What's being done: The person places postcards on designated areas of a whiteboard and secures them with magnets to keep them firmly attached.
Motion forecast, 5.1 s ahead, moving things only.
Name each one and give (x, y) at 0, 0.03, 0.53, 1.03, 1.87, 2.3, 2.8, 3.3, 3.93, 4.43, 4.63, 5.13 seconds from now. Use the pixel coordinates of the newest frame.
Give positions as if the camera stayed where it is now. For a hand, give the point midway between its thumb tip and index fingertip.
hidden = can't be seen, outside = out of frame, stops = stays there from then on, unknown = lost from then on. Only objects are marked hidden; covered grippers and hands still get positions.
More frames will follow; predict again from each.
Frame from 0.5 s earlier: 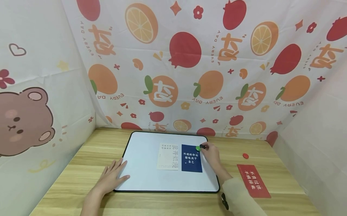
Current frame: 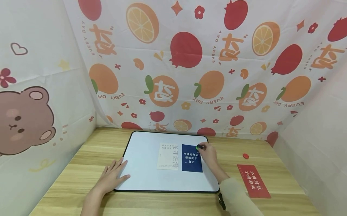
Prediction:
black round magnet: (202, 147) (201, 147) (199, 147) (196, 147) (194, 147) (192, 146) (189, 146) (187, 146) (182, 146) (179, 146) stops
right hand: (190, 147) (190, 147) (187, 148) (185, 148) (182, 147) (180, 147) (177, 147) (175, 146) (171, 146) (167, 147) stops

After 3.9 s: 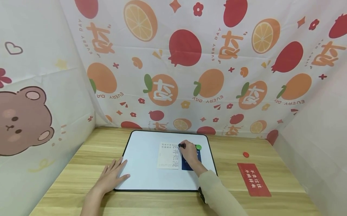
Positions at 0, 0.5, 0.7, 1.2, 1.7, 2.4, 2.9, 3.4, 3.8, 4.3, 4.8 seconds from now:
right hand: (170, 146) (167, 146) (166, 147) (166, 146) (169, 144) (182, 142) (199, 143) (217, 145) (234, 147) (249, 151) (256, 158)

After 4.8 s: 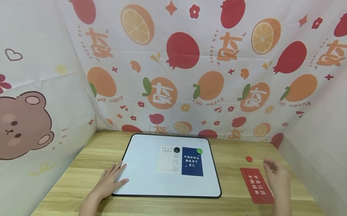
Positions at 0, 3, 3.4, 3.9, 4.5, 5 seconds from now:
red postcard: (258, 185) (251, 176) (248, 172) (242, 169) (233, 167) (227, 166)
right hand: (258, 162) (256, 176) (252, 172) (247, 170) (237, 166) (229, 165)

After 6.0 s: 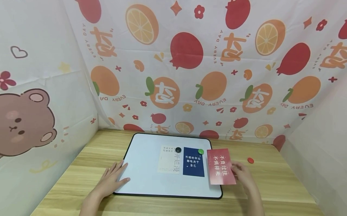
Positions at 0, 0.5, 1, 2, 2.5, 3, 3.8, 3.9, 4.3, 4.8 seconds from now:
red postcard: (221, 166) (216, 166) (208, 164) (195, 159) (189, 159) (181, 158) (172, 157) (171, 157) (168, 156) (166, 157)
right hand: (223, 166) (218, 166) (210, 164) (197, 158) (191, 158) (183, 157) (173, 156) (172, 156) (170, 154) (167, 154)

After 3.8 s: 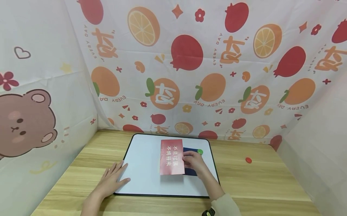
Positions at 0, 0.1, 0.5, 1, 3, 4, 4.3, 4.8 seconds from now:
red postcard: (172, 157) (171, 157) (168, 156) (166, 157) (154, 156) (149, 156) (148, 156) (146, 157)
right hand: (173, 156) (172, 156) (170, 154) (167, 154) (155, 156) (149, 156) stops

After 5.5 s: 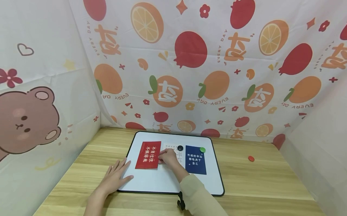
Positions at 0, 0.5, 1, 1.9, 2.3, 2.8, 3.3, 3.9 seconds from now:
right hand: (149, 156) (149, 156) (150, 155) (150, 156) (150, 155) (156, 151) (165, 149) (180, 147)

